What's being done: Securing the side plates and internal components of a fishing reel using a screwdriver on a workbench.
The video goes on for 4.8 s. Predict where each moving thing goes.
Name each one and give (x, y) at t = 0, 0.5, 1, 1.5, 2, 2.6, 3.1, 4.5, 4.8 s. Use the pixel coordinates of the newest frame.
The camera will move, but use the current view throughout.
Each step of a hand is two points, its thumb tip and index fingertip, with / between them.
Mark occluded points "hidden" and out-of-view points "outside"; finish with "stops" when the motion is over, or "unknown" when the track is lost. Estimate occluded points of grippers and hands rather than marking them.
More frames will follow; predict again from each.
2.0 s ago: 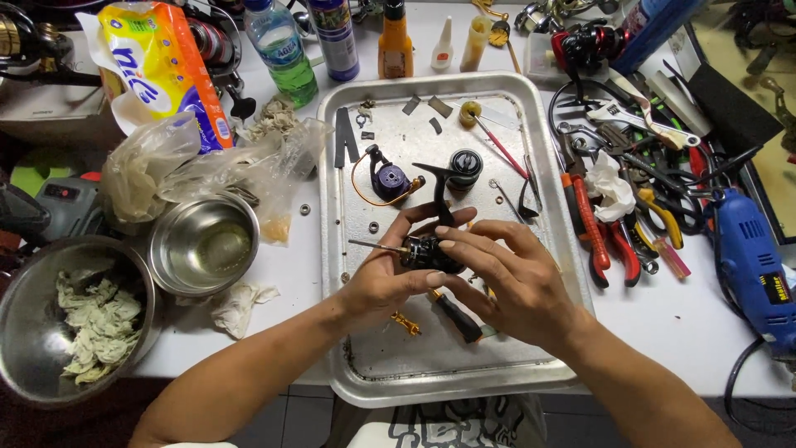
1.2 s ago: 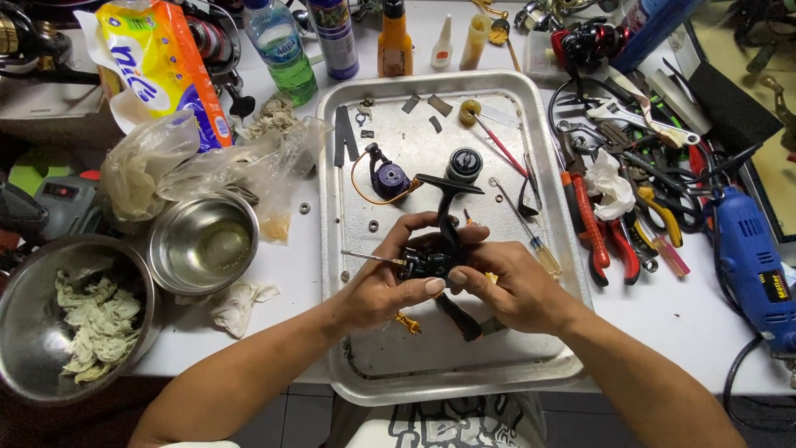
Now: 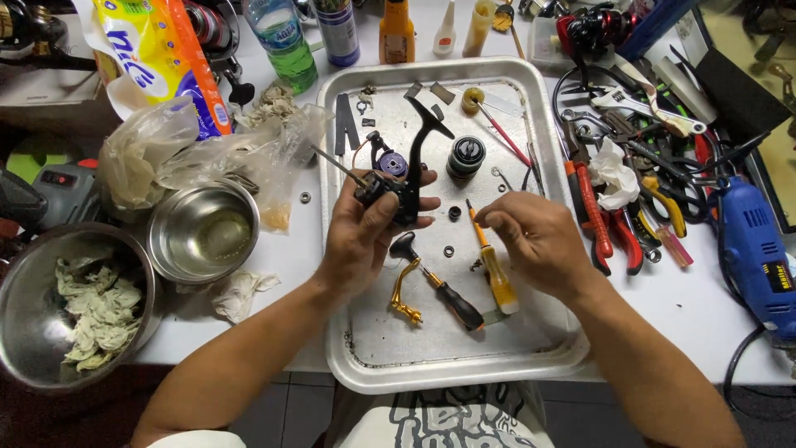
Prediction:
black fishing reel body: (396, 194) (348, 182) (374, 200) (333, 179) (352, 191) (383, 210) (385, 208) (394, 213) (400, 214)
yellow-handled screwdriver: (494, 269) (494, 269) (494, 269) (494, 269) (494, 269) (494, 269) (493, 269) (488, 212) (486, 210)
left hand: (391, 196)/(395, 178) (356, 182)/(359, 158) (367, 190)/(385, 172) (321, 168)/(341, 147) (346, 183)/(375, 153) (365, 197)/(406, 171) (357, 188)/(404, 164) (370, 191)/(412, 171) (377, 196)/(419, 178)
right hand: (488, 217)/(476, 220) (486, 211)/(489, 191) (594, 174)/(633, 152) (628, 153)/(642, 150) (603, 139)/(630, 130) (481, 277)/(477, 269) (489, 272)/(485, 252) (491, 248)/(487, 238) (482, 247)/(481, 241)

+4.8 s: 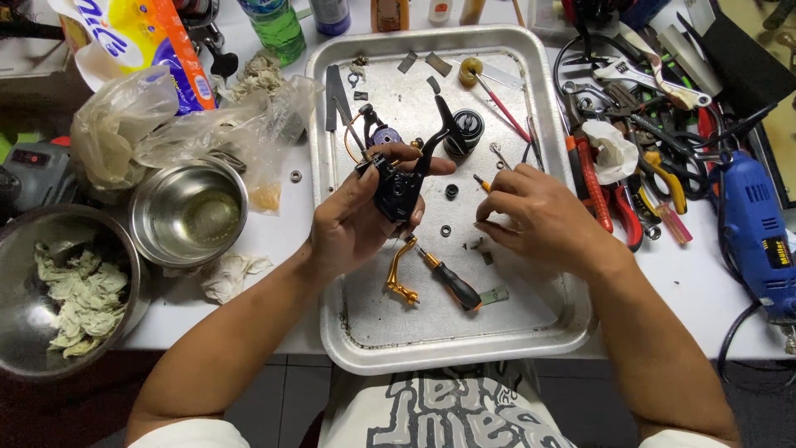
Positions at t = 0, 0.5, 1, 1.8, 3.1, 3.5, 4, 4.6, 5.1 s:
black fishing reel body: (397, 190) (407, 193) (405, 189) (402, 187) (435, 228) (436, 229) (437, 236) (428, 204) (417, 192)
left hand: (372, 171)/(417, 152) (386, 179)/(426, 157) (385, 178)/(425, 153) (378, 173)/(419, 148) (450, 260)/(465, 199) (458, 257)/(474, 193) (438, 266)/(457, 211) (418, 210)/(446, 165) (388, 180)/(429, 155)
right hand: (481, 225)/(480, 219) (482, 233)/(483, 225) (509, 233)/(503, 223) (494, 240)/(483, 239) (466, 220)/(467, 212) (469, 214)/(471, 209) (468, 223)/(485, 205) (471, 226)/(492, 199) (489, 240)/(481, 232)

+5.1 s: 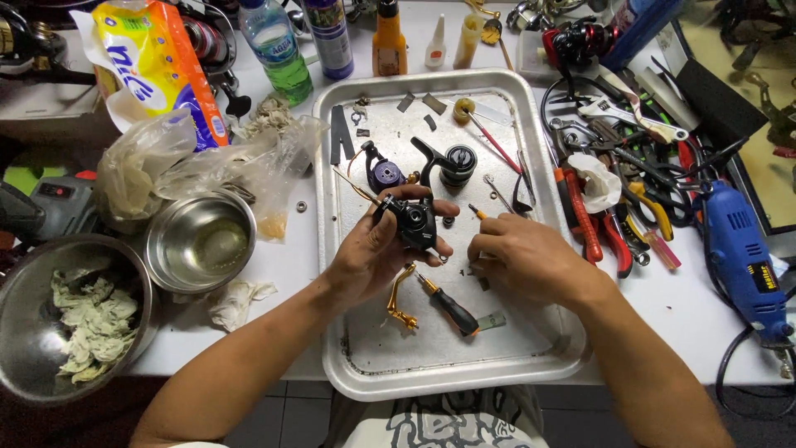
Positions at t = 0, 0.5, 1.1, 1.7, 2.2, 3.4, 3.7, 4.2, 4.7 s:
black fishing reel body: (414, 223) (422, 233) (438, 250) (437, 247) (432, 240) (427, 239) (422, 231) (398, 217) (406, 229)
tiny metal screw: hidden (473, 243) (458, 255) (455, 252) (445, 244) hidden hidden hidden hidden
left hand: (387, 212)/(425, 188) (428, 258)/(442, 201) (447, 275)/(458, 226) (445, 272)/(459, 223) (445, 270)/(457, 223) (441, 264)/(451, 216) (432, 259)/(444, 209) (410, 236)/(416, 190) (419, 256)/(428, 207)
right hand: (485, 267)/(477, 259) (480, 241)/(477, 237) (462, 254)/(459, 257) (462, 253)/(451, 253) (457, 259)/(443, 251) (455, 264)/(440, 249) (455, 277)/(433, 243) (485, 271)/(481, 265) (476, 273)/(477, 268)

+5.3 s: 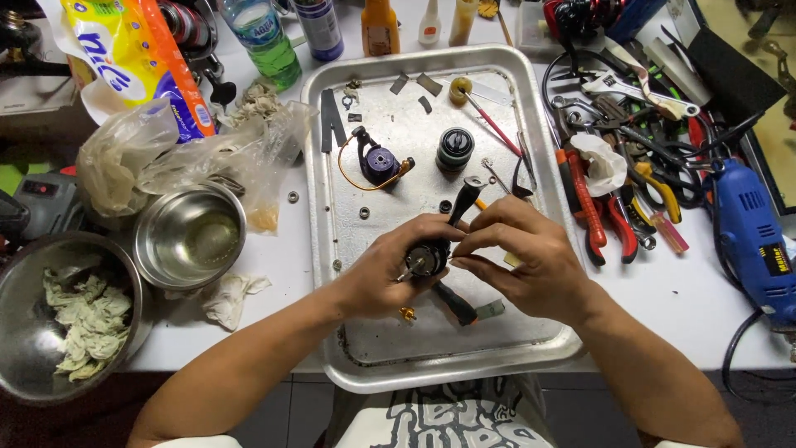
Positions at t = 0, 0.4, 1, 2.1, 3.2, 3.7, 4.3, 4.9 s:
black fishing reel body: (428, 258) (431, 265) (434, 273) (429, 271) stops
left hand: (448, 271)/(465, 233) (448, 277)/(464, 242) (446, 285)/(467, 258) (443, 286)/(459, 255) (442, 297)/(459, 261) (439, 299)/(453, 260) stops
right hand: (458, 256)/(457, 250) (455, 259)/(452, 255) (456, 269)/(446, 267) (459, 264)/(443, 261) (457, 266)/(450, 259) (456, 261)/(451, 257) stops

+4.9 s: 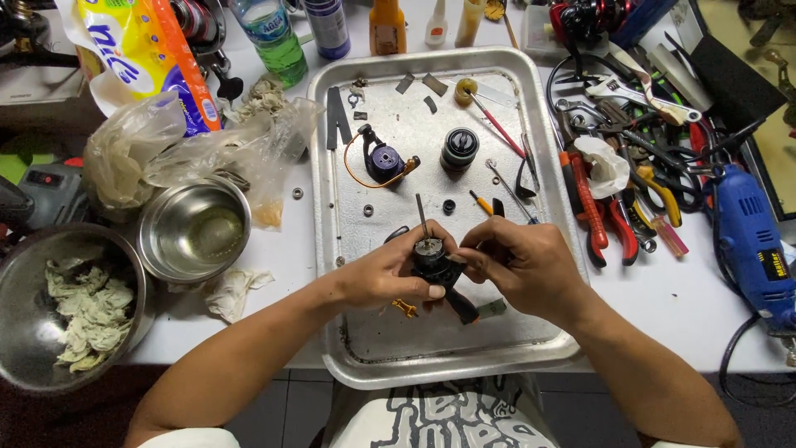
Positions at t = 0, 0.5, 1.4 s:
black fishing reel body: (434, 263) (409, 218) (409, 208)
left hand: (439, 294)/(454, 258) (419, 241)/(424, 198) (414, 235)/(421, 183)
right hand: (459, 252)/(461, 250) (491, 221)/(487, 218) (464, 261)/(460, 252)

